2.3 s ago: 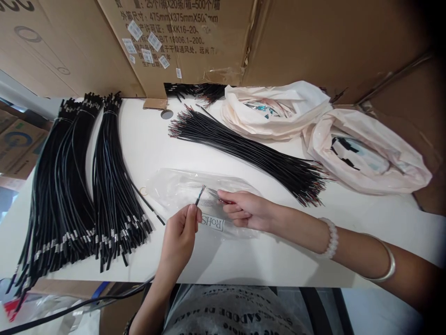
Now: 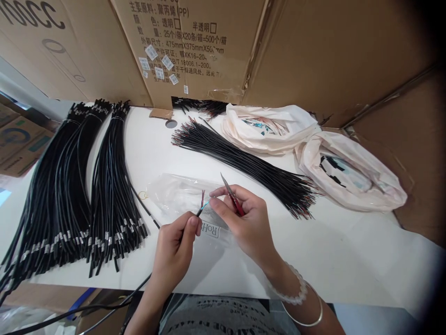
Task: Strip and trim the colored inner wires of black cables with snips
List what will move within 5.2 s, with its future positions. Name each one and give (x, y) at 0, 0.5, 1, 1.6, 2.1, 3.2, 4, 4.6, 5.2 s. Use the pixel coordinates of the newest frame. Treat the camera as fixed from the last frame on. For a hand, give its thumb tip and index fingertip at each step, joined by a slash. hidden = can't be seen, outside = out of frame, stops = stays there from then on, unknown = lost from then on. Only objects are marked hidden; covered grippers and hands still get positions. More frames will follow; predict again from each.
black cable with colored inner wires: (197, 215) (196, 222) (195, 219) (196, 217) (196, 217) (199, 217) (199, 225) (202, 224) (187, 228)
red-handled snips: (233, 197) (234, 192) (246, 203) (226, 214) (226, 215) (239, 196) (217, 204) (227, 210) (222, 213)
left hand: (195, 215)/(193, 239) (193, 223)/(195, 229) (193, 221)/(186, 235) (192, 221)/(186, 234) (192, 221)/(186, 234) (198, 220)/(193, 228) (199, 225)/(192, 232) stops
right hand: (209, 196)/(212, 202) (207, 197)/(223, 210) (230, 211)/(224, 200) (225, 217)/(224, 201) (223, 218)/(222, 200) (221, 200)/(227, 189) (214, 221)/(218, 223) (217, 229)/(224, 228) (229, 219)/(236, 225)

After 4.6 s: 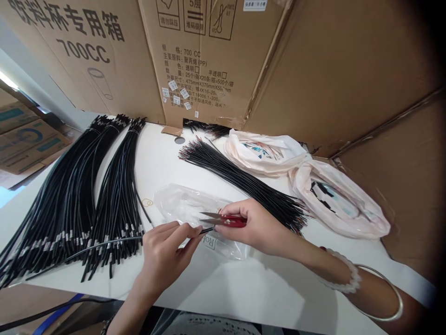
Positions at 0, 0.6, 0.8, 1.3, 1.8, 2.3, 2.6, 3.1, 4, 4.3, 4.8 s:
black cable with colored inner wires: (203, 232) (188, 235) (184, 236) (185, 230) (197, 229) stops
red-handled snips: (226, 220) (221, 223) (219, 229) (220, 223) (212, 239) (212, 239) (211, 240) (211, 234) (214, 243) (214, 243) (223, 231)
left hand: (199, 229)/(193, 240) (199, 229)/(192, 238) (201, 229)/(195, 235) (197, 223)/(194, 225) (196, 229)/(195, 230) (194, 226)/(195, 229) (196, 227)/(196, 230) (193, 222)/(196, 226) (200, 230)/(193, 233) stops
right hand: (217, 236)/(223, 236) (227, 229)/(233, 234) (226, 230)/(231, 234) (216, 228)/(221, 232) (215, 236)/(221, 235) (223, 222)/(224, 237) (225, 223)/(225, 239) (210, 233)/(217, 231) (216, 231)/(221, 238) (220, 226)/(221, 238) (211, 237)/(215, 235)

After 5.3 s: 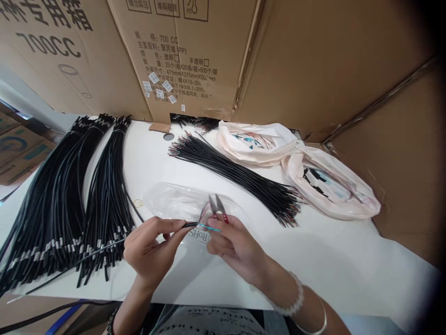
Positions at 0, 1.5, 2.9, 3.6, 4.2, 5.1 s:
black cable with colored inner wires: (188, 224) (198, 221) (205, 232) (198, 213) (195, 223) (190, 208)
red-handled snips: (220, 210) (214, 242) (294, 126) (223, 211) (221, 206) (227, 197)
left hand: (189, 224)/(182, 227) (199, 220)/(193, 223) (202, 233)/(201, 235) (195, 214)/(194, 216) (190, 218)/(180, 247) (188, 207)/(187, 232)
right hand: (207, 220)/(210, 233) (218, 230)/(203, 218) (292, 124)/(294, 127) (208, 213)/(209, 215) (207, 210)/(216, 218) (212, 198)/(214, 203)

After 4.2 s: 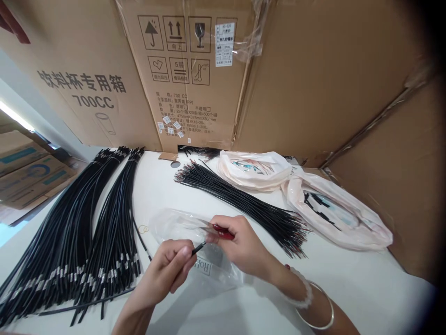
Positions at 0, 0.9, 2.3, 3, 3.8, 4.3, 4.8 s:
black cable with colored inner wires: (196, 249) (192, 234) (191, 257) (192, 249) (187, 247) stops
red-handled snips: (220, 232) (226, 224) (208, 251) stops
left hand: (192, 244)/(180, 275) (190, 233)/(188, 260) (183, 252)/(184, 276) (191, 248)/(185, 273) (186, 248)/(184, 259) (188, 246)/(185, 258) (184, 247)/(183, 264)
right hand: (207, 236)/(216, 244) (212, 224)/(214, 229) (205, 254)/(209, 254) (199, 248)/(212, 259) (199, 246)/(207, 257) (197, 250)/(208, 259) (199, 249)/(211, 259)

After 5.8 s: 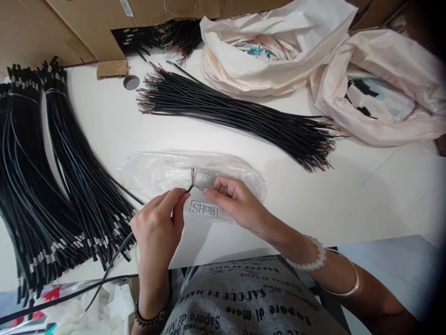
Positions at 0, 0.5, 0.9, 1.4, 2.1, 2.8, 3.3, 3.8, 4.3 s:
black cable with colored inner wires: (188, 191) (187, 189) (183, 190) (174, 198) (170, 196) (180, 195) (181, 196) (185, 189) (177, 200)
red-handled snips: (209, 191) (215, 195) (217, 196) (213, 203) (218, 199) (208, 198) (208, 198) (211, 197) (207, 208)
left hand: (182, 194)/(184, 197) (183, 193)/(182, 197) (178, 194)/(183, 201) (166, 194)/(175, 219) (165, 191)/(172, 216) (175, 191)/(181, 214) (179, 190)/(182, 216) (181, 188)/(185, 213) (173, 199)/(183, 217)
right hand: (201, 187)/(217, 200) (203, 193)/(220, 201) (205, 196)/(222, 203) (200, 206)/(221, 213) (205, 200)/(219, 200) (196, 200)/(214, 209) (198, 200)/(216, 209) (203, 194)/(219, 206) (193, 211)/(209, 213)

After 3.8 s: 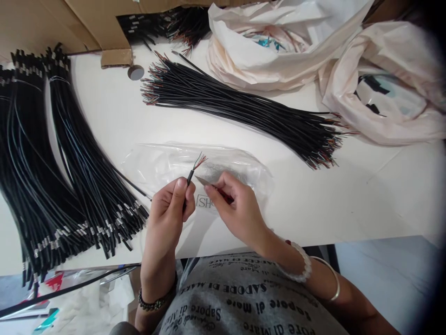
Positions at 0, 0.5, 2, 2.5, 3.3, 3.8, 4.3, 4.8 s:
black cable with colored inner wires: (189, 180) (181, 190) (173, 193) (175, 194) (184, 204) (187, 200) (182, 193) (184, 190)
red-handled snips: (215, 189) (211, 198) (197, 205) (200, 202) (207, 200) (206, 197) (204, 191) (206, 189)
left hand: (185, 178)/(188, 203) (177, 188)/(187, 207) (185, 198)/(188, 206) (176, 193)/(188, 211) (182, 206)/(173, 232) (186, 200)/(178, 226) (182, 200)/(173, 220) (187, 200)/(174, 216)
right hand: (207, 185)/(222, 198) (197, 200)/(212, 203) (183, 212)/(204, 211) (190, 210)/(205, 210) (195, 207)/(216, 206) (196, 204)/(222, 203) (193, 199)/(218, 199) (193, 196)/(220, 197)

